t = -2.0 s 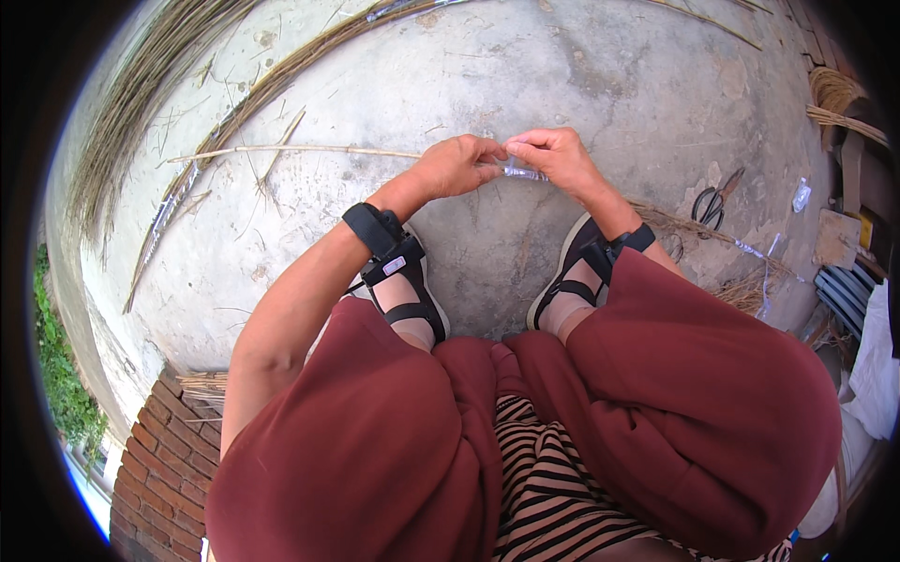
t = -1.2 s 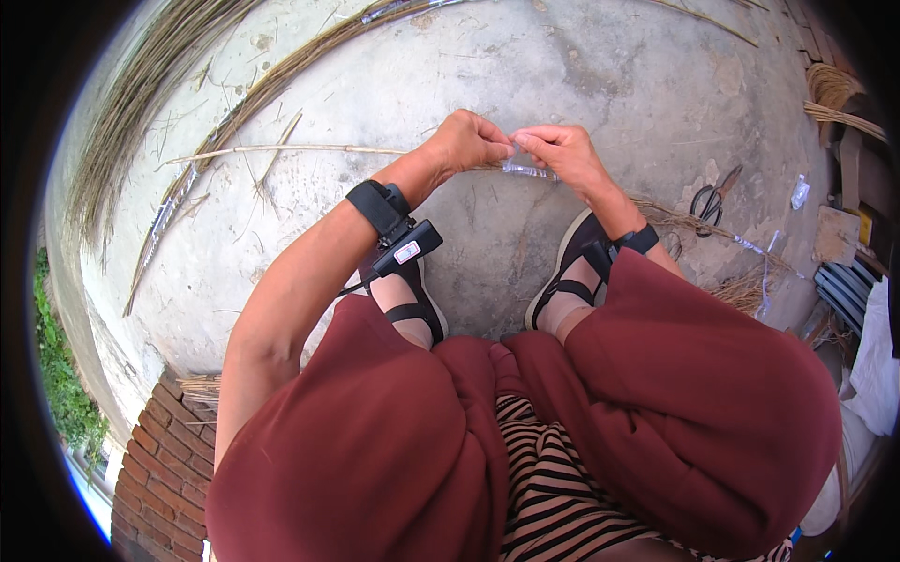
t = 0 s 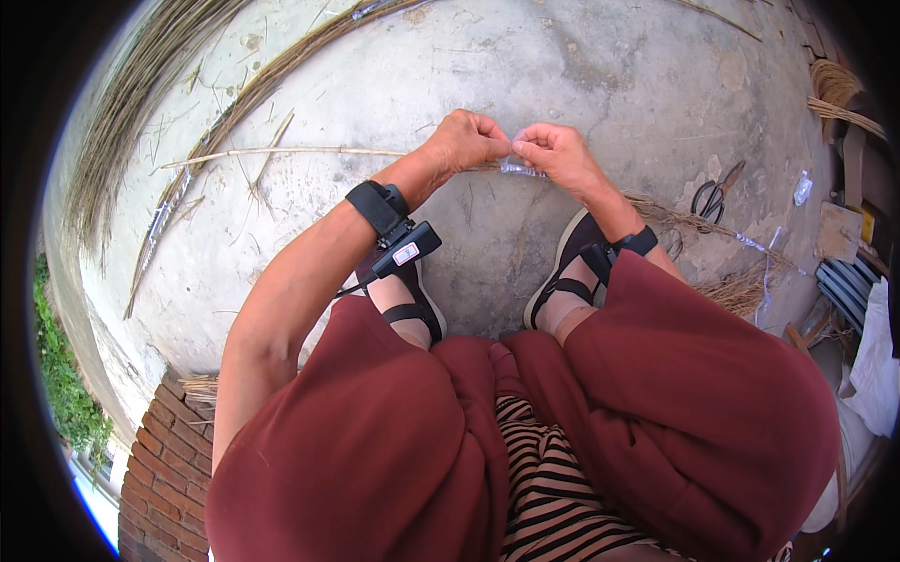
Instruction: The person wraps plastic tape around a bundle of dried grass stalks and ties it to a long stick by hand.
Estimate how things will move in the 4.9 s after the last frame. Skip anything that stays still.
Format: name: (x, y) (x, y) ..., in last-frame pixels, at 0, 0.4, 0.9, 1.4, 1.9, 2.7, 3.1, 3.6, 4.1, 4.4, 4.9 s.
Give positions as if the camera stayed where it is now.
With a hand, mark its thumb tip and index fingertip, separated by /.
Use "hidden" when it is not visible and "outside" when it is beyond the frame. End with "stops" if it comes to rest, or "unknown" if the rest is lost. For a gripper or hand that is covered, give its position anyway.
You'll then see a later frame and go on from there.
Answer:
tape-wrapped bundle of dried stalks: (529, 170) (526, 170) (525, 171) (535, 166) (543, 173) (551, 179) (551, 184) (537, 182) (526, 181) stops
left hand: (507, 152)/(503, 150) (503, 150)/(502, 152) (502, 150)/(502, 152) (498, 144)/(498, 144) (501, 143)/(499, 142) (506, 145)/(505, 152) (504, 153)/(499, 155) (507, 161)/(503, 163) (504, 163)/(503, 157) (501, 155)/(500, 139) (511, 141)/(506, 129)
right hand: (515, 144)/(513, 144) (513, 147)/(511, 150) (513, 153)/(515, 157) (523, 156)/(520, 157) (510, 199)/(507, 193) (512, 197)/(503, 182) (526, 227)/(516, 211) (526, 156)/(529, 171) (523, 164)/(523, 168) (523, 165)/(521, 166) (512, 161)/(506, 154)

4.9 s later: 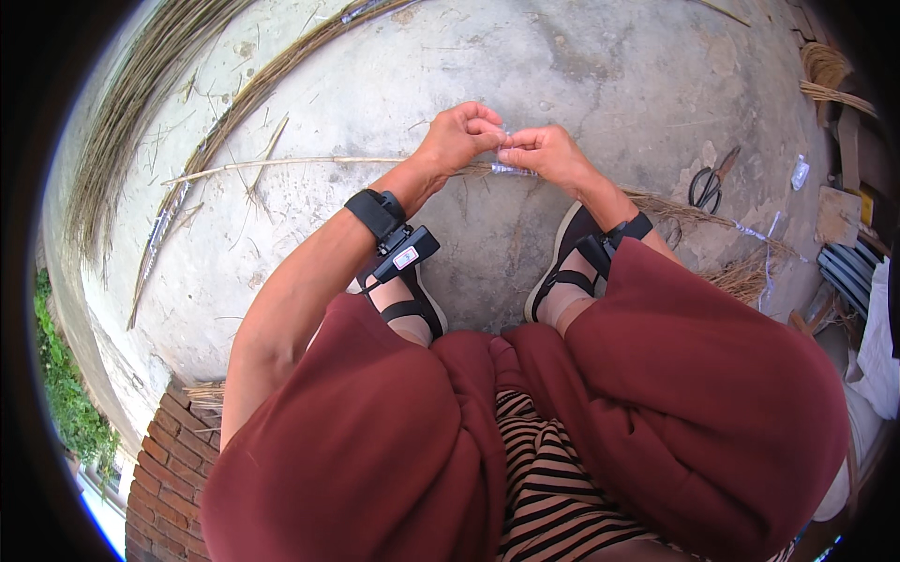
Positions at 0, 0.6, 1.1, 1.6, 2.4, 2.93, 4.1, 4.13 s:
left hand: (502, 135)/(498, 123) (499, 152)/(495, 145) (500, 152)/(498, 138) (510, 161)/(511, 157) (502, 154)/(501, 155) (503, 161)/(501, 156) (487, 158)/(507, 150) (486, 156)/(504, 147)
right hand: (504, 154)/(499, 148) (507, 144)/(503, 147) (509, 143)/(510, 134) (509, 141)/(512, 128) (519, 158)/(516, 158) (524, 155)/(522, 154) (504, 143)/(493, 148) (503, 143)/(493, 148)

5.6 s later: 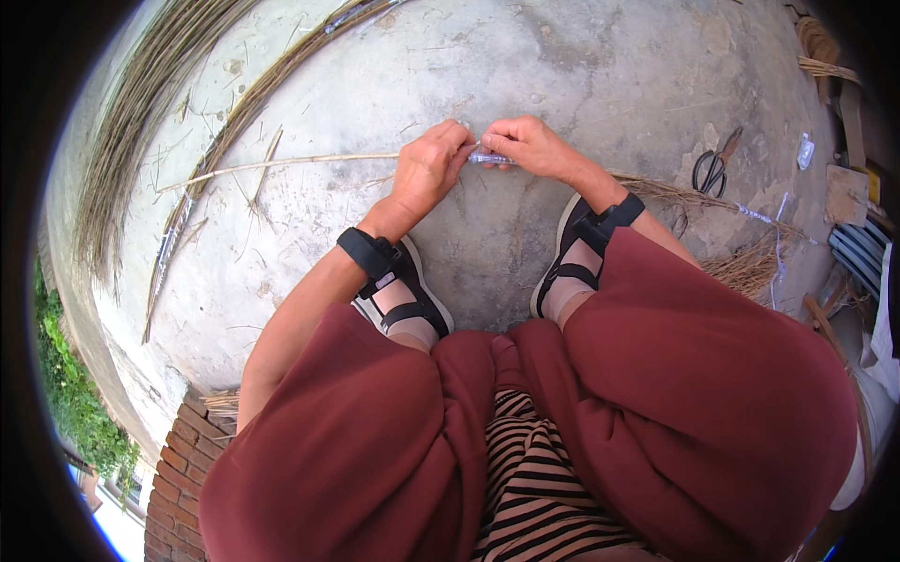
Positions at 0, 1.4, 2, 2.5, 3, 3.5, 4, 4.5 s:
left hand: (470, 147)/(468, 143) (486, 148)/(477, 150) (482, 146)/(482, 145) (484, 150)/(483, 154) (485, 149)/(484, 149) (483, 147)/(483, 145) (476, 147)/(474, 141) (479, 142)/(480, 137)
right hand: (484, 139)/(484, 152) (502, 144)/(510, 149) (498, 143)/(509, 140) (498, 140)/(490, 136) (496, 149)/(489, 144) (497, 148)/(497, 147) (493, 150)/(486, 146) (489, 150)/(482, 143)

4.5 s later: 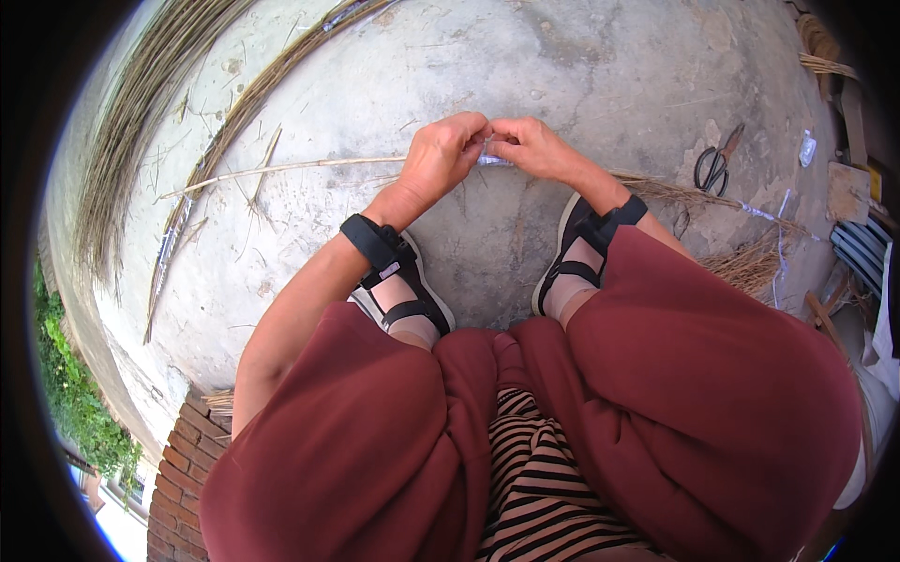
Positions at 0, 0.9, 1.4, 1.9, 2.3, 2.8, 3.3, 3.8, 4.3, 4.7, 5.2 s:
tape-wrapped bundle of dried stalks: (498, 162) (487, 171) (540, 174) (550, 177) (532, 179) (451, 158) (380, 187) (379, 196) (418, 133) (341, 99) (322, 86)
left hand: (479, 139)/(480, 134) (478, 159)/(480, 142) (437, 179)/(434, 172) (342, 190)/(339, 181) (252, 215)/(249, 210) (217, 216)/(213, 213) (198, 251)/(188, 216) (377, 214)/(365, 206) (257, 242)/(248, 235) (211, 240)/(208, 235) (222, 187)/(222, 182)
right hand: (489, 147)/(483, 140) (514, 151)/(515, 145) (568, 183)/(573, 138) (628, 182)/(638, 147) (605, 228)/(598, 176) (624, 186)/(626, 178) (565, 179)/(559, 161) (494, 164)/(479, 139) (641, 81)/(644, 51) (631, 102)/(629, 80) (592, 122)/(581, 116)

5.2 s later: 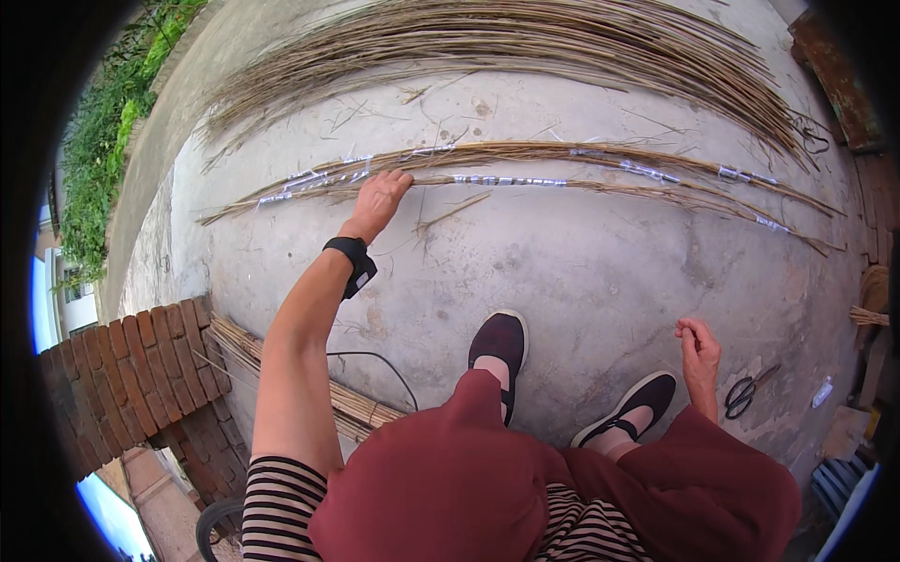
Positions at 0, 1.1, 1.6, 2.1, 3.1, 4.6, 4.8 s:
tape-wrapped bundle of dried stalks: (513, 181) (541, 164) (531, 165) (539, 175) (501, 156) stops
long branched dried stalk: hidden hidden hidden hidden hidden (519, 72) (522, 91)
left hand: (387, 192)/(389, 188) (438, 176)/(446, 142) (432, 175)/(444, 154) (438, 187)/(453, 154) (440, 181)/(432, 134) (495, 81)/(502, 68) (498, 89)/(503, 87)
right hand: (683, 321)/(678, 314) (652, 324)/(648, 318) (650, 324)/(645, 318) (626, 350)/(621, 346) (634, 337)/(628, 332) (640, 333)/(636, 326) (646, 335)/(642, 330)

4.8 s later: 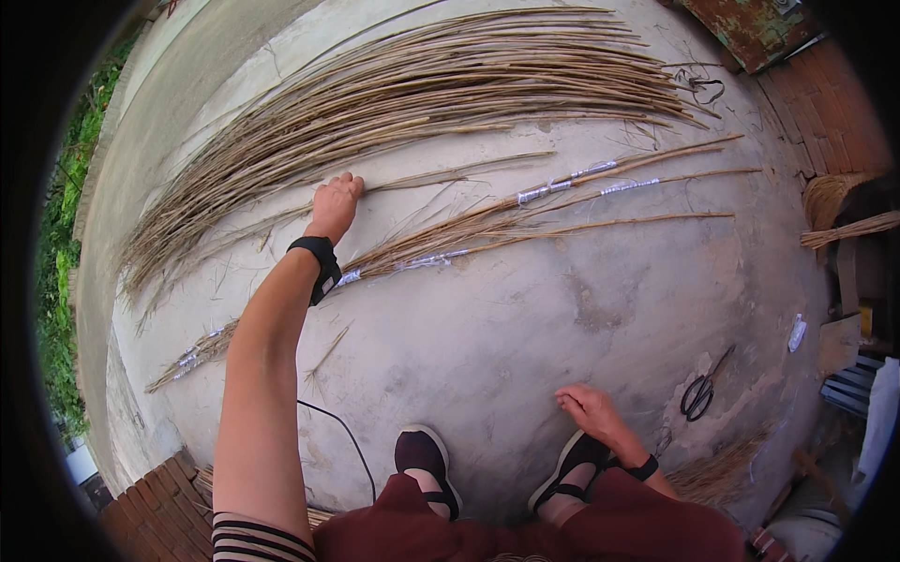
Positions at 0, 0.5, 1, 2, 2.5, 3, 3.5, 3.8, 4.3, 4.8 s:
long branched dried stalk: (368, 190) (299, 212) (296, 220) (312, 225) (312, 240) (308, 218) (360, 201) (412, 260) (495, 317) (485, 340)
thin dried stalk: hidden (281, 251) (281, 251) (281, 251) (304, 223) (316, 211) (358, 206) (384, 263) (396, 263) (396, 263)
left hand: (344, 198)/(350, 193) (345, 197)/(351, 190) (354, 198)/(359, 191) (380, 202)/(396, 182) (301, 242)/(306, 230) (288, 228)/(295, 216) (374, 197)/(397, 172) (436, 261)/(462, 241) (522, 323)/(536, 315) (492, 362)/(481, 349)
right hand: (562, 403)/(556, 398) (559, 392)/(552, 388) (552, 393)/(546, 390) (541, 396)/(538, 392) (544, 397)/(540, 393) (539, 396)/(534, 392) (535, 401)/(529, 396) (538, 388)/(531, 382) (583, 352)/(567, 335) (645, 326)/(629, 319)

